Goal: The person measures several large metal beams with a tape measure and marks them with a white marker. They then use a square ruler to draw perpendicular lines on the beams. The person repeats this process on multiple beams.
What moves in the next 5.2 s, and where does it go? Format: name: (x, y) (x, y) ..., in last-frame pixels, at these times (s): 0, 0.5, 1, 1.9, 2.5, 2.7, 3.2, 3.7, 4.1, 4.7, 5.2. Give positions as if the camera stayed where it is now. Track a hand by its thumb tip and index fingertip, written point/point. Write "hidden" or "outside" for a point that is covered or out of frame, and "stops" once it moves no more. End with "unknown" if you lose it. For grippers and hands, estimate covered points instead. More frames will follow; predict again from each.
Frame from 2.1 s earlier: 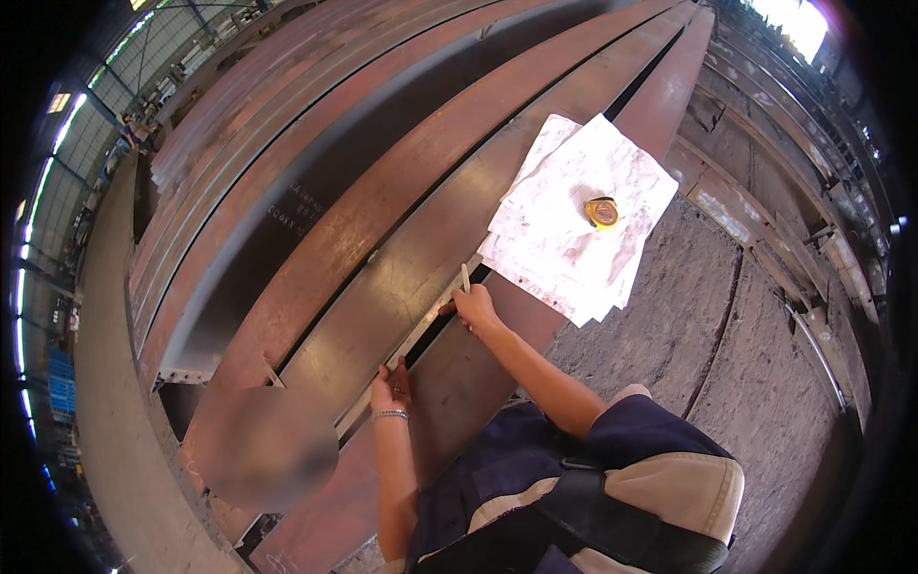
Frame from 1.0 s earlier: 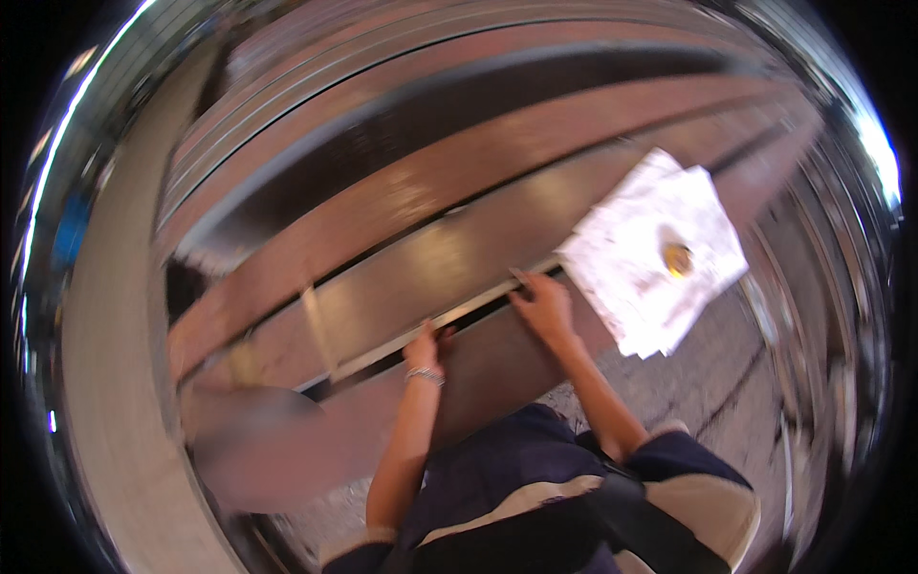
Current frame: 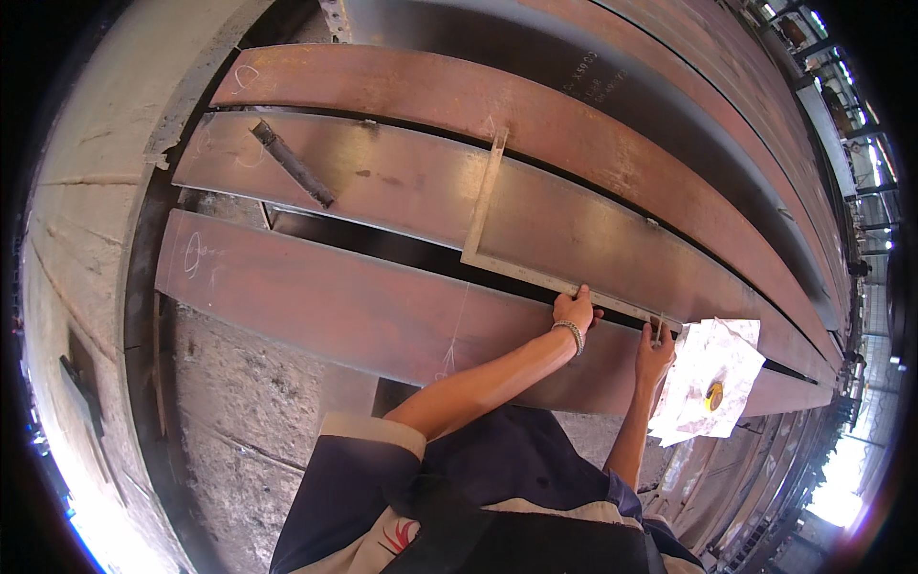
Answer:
metal L-shaped square ruler: (524, 274) (520, 285) (515, 289) (513, 291) (512, 293) (512, 293) (523, 298) (528, 294) (530, 294) (529, 293) (550, 297)
white marker stick: (660, 329) (661, 341) (664, 329) (656, 311) (615, 253) (564, 217) (522, 157) (513, 157) (508, 158) (499, 159) (465, 269)
left hand: (583, 282)/(585, 298) (582, 290)/(585, 307) (584, 295)/(586, 314) (584, 295)/(588, 315) (585, 298)/(589, 314) (581, 290)/(593, 300) (585, 303)/(592, 310) (603, 298)/(599, 319) (602, 300)/(601, 321) (599, 295)/(600, 314) (593, 296)/(592, 314)
right hand: (649, 323)/(656, 317) (656, 331)/(660, 325) (656, 317)/(656, 311) (648, 299)/(644, 296) (613, 269)/(615, 259) (573, 226)/(579, 217) (526, 153)/(521, 154) (508, 152)/(508, 151) (500, 158)/(505, 156) (491, 157)/(498, 156) (454, 264)/(462, 264)

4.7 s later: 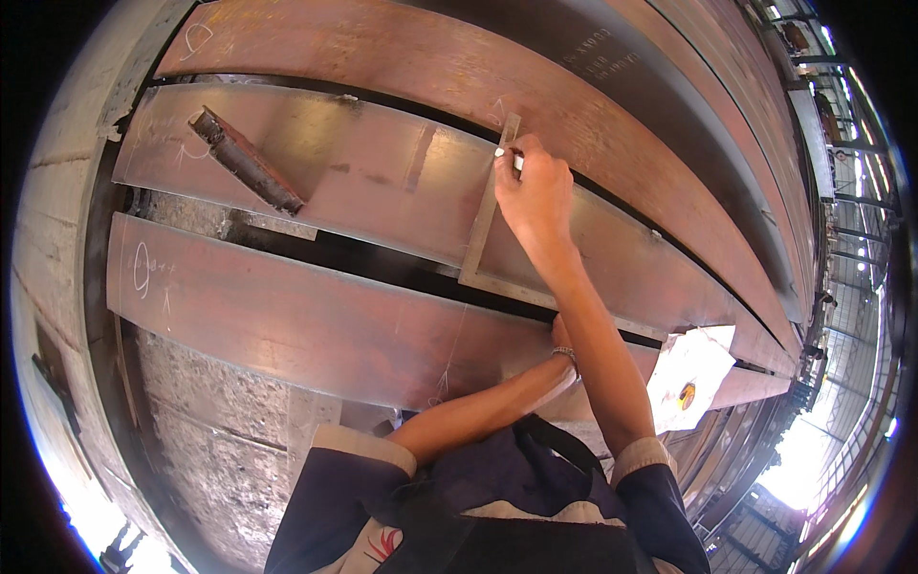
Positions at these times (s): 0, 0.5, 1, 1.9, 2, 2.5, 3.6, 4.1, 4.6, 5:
metal L-shaped square ruler: (516, 290) (538, 296) (516, 271) (588, 110) (619, 74) (548, 136) (516, 132) (519, 141) (641, 40) (610, 88)
white marker stick: (511, 158) (465, 292) (582, 300) (736, 248) (751, 230) (691, 209) (625, 173) (623, 178) (723, 161) (689, 139)
left hand: (590, 299)/(589, 317) (584, 299)/(581, 317) (620, 315)/(614, 335) (650, 162)/(638, 175) (686, 150)/(671, 161) (594, 152)/(592, 157) (577, 168)/(571, 150) (560, 164)/(571, 153) (669, 113)/(687, 108) (665, 134)/(668, 130)
right hand: (503, 155)/(509, 153) (453, 286)/(461, 284) (588, 292)/(576, 294) (728, 252)/(726, 240) (742, 231)/(744, 221) (678, 208)/(687, 204) (616, 194)/(624, 175) (614, 201)/(622, 184) (706, 169)/(717, 162) (676, 168)/(688, 143)

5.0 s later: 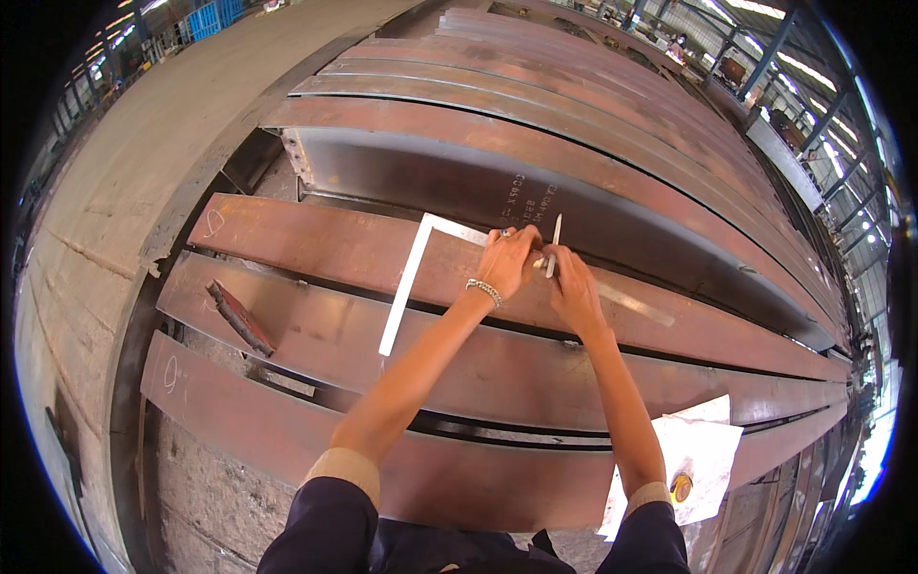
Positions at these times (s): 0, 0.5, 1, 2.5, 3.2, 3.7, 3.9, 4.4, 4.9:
metal L-shaped square ruler: (470, 235) (460, 244) (497, 239) (471, 232) stops
white marker stick: (554, 245) (530, 247) (300, 347) (275, 408) stops
left hand: (534, 251)/(536, 247) (519, 273)/(507, 266) (309, 381)/(309, 371) (289, 432)/(288, 427) stops
right hand: (555, 276)/(549, 249) (529, 278)/(525, 252) (528, 244)/(533, 242) (498, 238)/(513, 241) stops

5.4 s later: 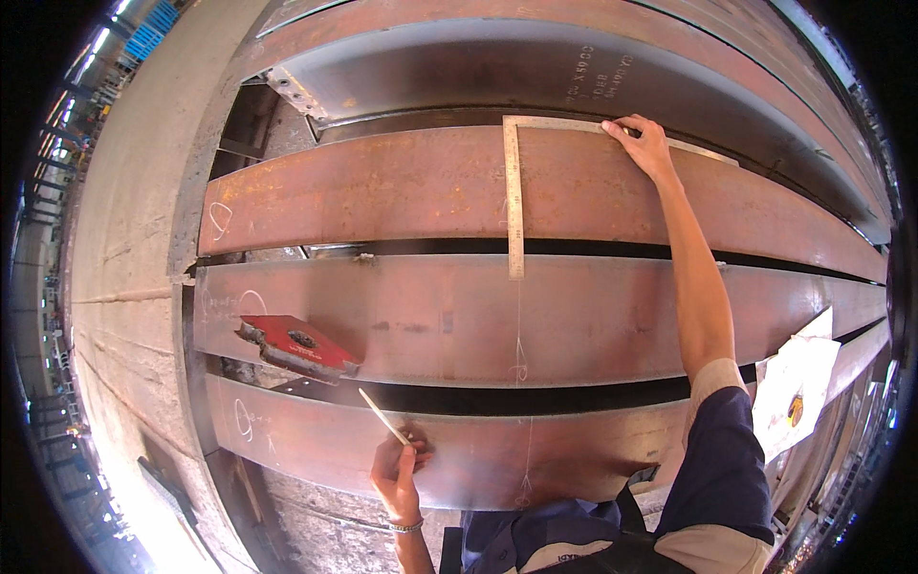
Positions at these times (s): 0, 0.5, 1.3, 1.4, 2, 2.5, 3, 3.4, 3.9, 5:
metal L-shaped square ruler: (562, 123) (561, 123) (560, 126) (560, 126) (557, 126) (558, 127) (558, 126) (558, 126) (559, 123) (673, 148)
white marker stick: (384, 418) (384, 418) (446, 255) (457, 191) (498, 135) (499, 135) (500, 136) (501, 164) (506, 249) (421, 409)
left hand: (408, 445)/(404, 432) (408, 444)/(404, 432) (431, 298)/(427, 298) (446, 227)/(438, 232) (500, 156)/(486, 158) (504, 157)/(492, 163) (505, 156)/(497, 165) (502, 190)/(492, 200) (498, 254)/(489, 258) (414, 443)/(414, 437)
right hand: (603, 125)/(615, 126) (603, 124)/(614, 127) (602, 125)/(614, 127) (602, 125)/(613, 126) (598, 125)/(609, 132) (598, 125)/(608, 133) (598, 124)/(608, 131) (598, 124)/(609, 129) (599, 122)/(610, 125) (725, 140)/(746, 155)

